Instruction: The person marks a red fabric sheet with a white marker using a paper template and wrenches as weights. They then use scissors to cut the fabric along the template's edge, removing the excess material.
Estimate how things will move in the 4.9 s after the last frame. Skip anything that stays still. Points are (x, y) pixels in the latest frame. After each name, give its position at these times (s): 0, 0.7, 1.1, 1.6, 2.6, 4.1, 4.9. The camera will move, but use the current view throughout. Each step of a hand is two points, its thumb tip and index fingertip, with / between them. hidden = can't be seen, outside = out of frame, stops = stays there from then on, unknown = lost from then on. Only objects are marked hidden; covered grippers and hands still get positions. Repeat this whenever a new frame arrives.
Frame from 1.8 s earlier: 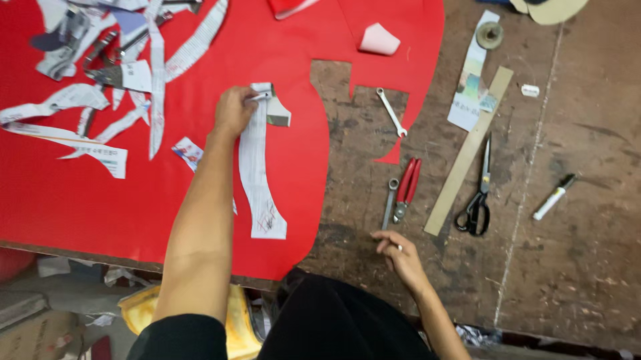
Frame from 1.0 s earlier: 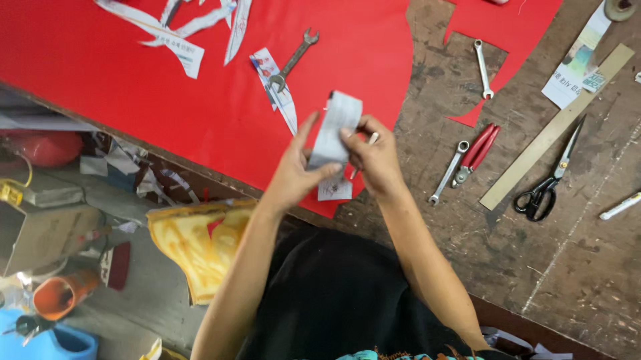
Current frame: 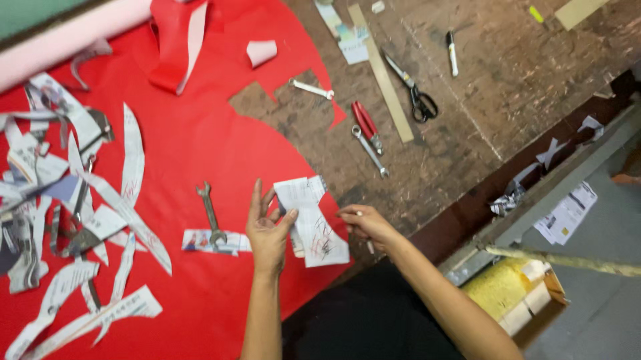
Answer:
wide white paper template with red scribble: (311, 220) (338, 63) (331, 51) (335, 52) (335, 52) hidden hidden
round metal weight: outside outside outside (321, 35) hidden hidden hidden
dark double open-end wrench: (210, 213) (210, 213) (210, 213) (210, 213) (210, 213) (328, 172) (320, 183)
long curved newspaper strip template: (55, 343) (55, 343) (55, 343) (55, 343) (55, 343) (50, 352) (191, 294)
white marker stick: (366, 235) hidden hidden hidden hidden hidden (294, 248)
left hand: (297, 212)/(260, 178) (332, 56)/(301, 20) (322, 36)/(302, 2) (316, 86)/(304, 70) (213, 301)/(197, 292) (77, 336)/(51, 322) (142, 318)/(159, 275)
right hand: (344, 216)/(338, 214) (317, 21)/outside outside (327, 52)/(323, 30) (241, 225)/(233, 208) (334, 170)/(336, 161) (281, 267)/(283, 264)

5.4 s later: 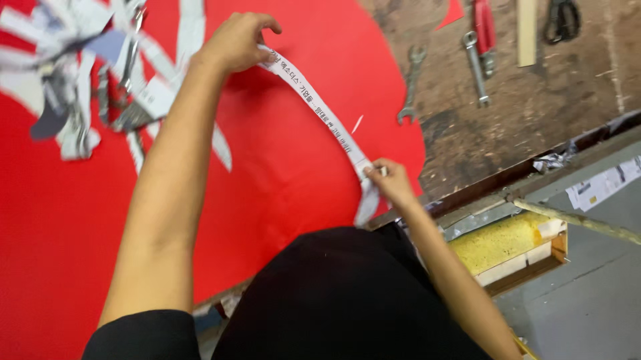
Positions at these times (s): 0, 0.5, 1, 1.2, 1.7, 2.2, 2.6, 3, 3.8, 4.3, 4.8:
dark double open-end wrench: (412, 85) (412, 85) (412, 85) (412, 85) (412, 85) (412, 85) (422, 92) (429, 99) stops
long curved newspaper strip template: (320, 108) (348, 75) (353, 67) (362, 66) (362, 66) (373, 87) (368, 81) (372, 80) (368, 66) (375, 70) (387, 97)
white marker stick: (383, 171) (392, 164) (393, 171) (394, 171) (408, 171) (409, 113) (412, 121) (416, 131) hidden hidden (433, 153)
left hand: (274, 60)/(281, 27) outside (353, 83)/(310, 41) (355, 76)/(313, 31) (365, 102)/(332, 54) (370, 115)/(343, 68) (376, 131)/(346, 78) (372, 119)/(340, 71) (360, 92)/(324, 52) (346, 63)/(308, 30) (355, 120)/(344, 97)
right hand: (364, 167)/(365, 172) (380, 155)/(380, 160) (379, 166)/(387, 160) (381, 166)/(391, 153) (396, 166)/(406, 151) (394, 109)/(410, 99) (407, 113)/(418, 105) (401, 133)/(408, 114) (380, 163)/(380, 139) (384, 180)/(383, 152) (414, 151)/(419, 129)

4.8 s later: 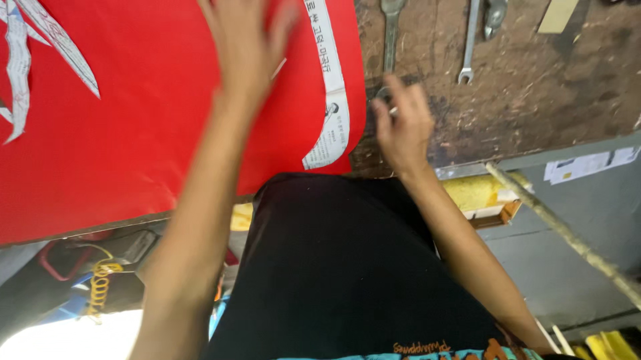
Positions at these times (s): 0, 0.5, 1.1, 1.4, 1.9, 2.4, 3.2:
dark double open-end wrench: (390, 48) (390, 42) (338, 75) (338, 76) (338, 82) stops
white marker stick: (393, 111) (404, 63) (368, 91) (368, 93) (376, 116) (364, 135) hidden
left hand: (300, 38)/outside (339, 108)/(328, 47) (338, 109)/(333, 43) (336, 113)/(332, 40) (329, 117)/(333, 49) (319, 158)/(328, 107) outside
right hand: (372, 102)/(385, 73) (391, 61)/(409, 55) (351, 85)/(358, 75) (353, 86)/(359, 77) (360, 108)/(365, 102) (343, 137)/(357, 122) (349, 108)/(354, 81)

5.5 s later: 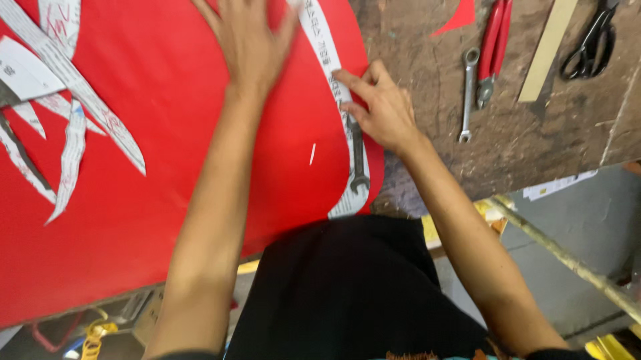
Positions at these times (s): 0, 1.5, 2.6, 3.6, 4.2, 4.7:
dark double open-end wrench: (358, 150) (358, 150) (358, 150) (355, 142) (411, 144) (411, 144)
small shiny combination wrench: hidden (311, 2) outside hidden hidden hidden
white marker stick: hidden (333, 30) (386, 39) hidden hidden hidden
left hand: (310, 26)/outside (304, 14)/outside outside (345, 149)/(348, 112) (349, 185)/(356, 156) (342, 196)/(351, 164)
right hand: (344, 109)/(336, 74) (317, 27)/(321, 8) (372, 20)/(371, 10) (349, 153)/(364, 139) (448, 99)/(475, 84) (466, 82)/(491, 72)

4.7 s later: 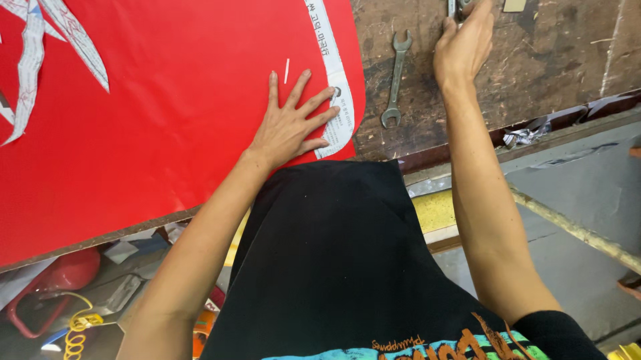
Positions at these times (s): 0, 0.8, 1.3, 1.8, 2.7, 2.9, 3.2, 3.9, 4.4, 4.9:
silver ratchet combination wrench: (452, 10) (425, 42) (337, 87) (334, 96) (334, 96) (333, 95) (333, 108) stops
white marker stick: hidden (441, 68) (399, 94) (362, 116) (358, 125) (353, 130) (346, 138) hidden hidden (423, 112)
left hand: (327, 146)/(336, 110) (329, 154)/(340, 103) (318, 159)/(335, 112) (323, 150)/(324, 110) (326, 148)/(325, 103) (323, 152)/(325, 106) (320, 154)/(324, 107) (316, 150)/(324, 115) stops
right hand: (450, 9)/outside (423, 53)/(419, 57) (341, 100)/(343, 99) (349, 109)/(353, 103) (338, 119)/(353, 113) (330, 129)/(341, 120) (336, 129)/(343, 123) (328, 148)/(331, 124) (344, 138)/(349, 109) (407, 104)/(416, 88)

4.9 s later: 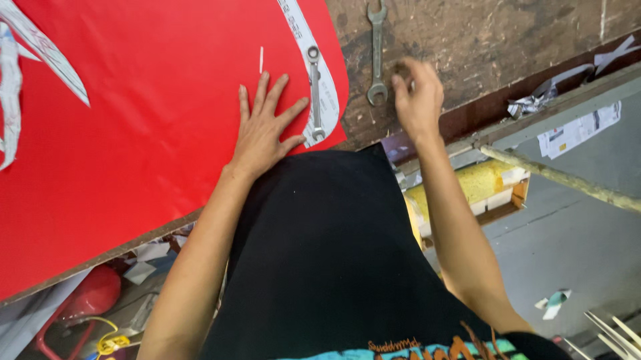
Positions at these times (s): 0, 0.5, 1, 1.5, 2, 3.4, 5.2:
white marker stick: (412, 86) (361, 93) (397, 59) hidden hidden hidden hidden
left hand: (304, 143)/(305, 101) (292, 143)/(288, 118) (256, 123)/(238, 98) (248, 29)/outside outside outside (244, 146)/(234, 121)
right hand: (394, 80)/(400, 62) (348, 87)/(350, 64) (380, 52)/(387, 26) outside outside outside unknown

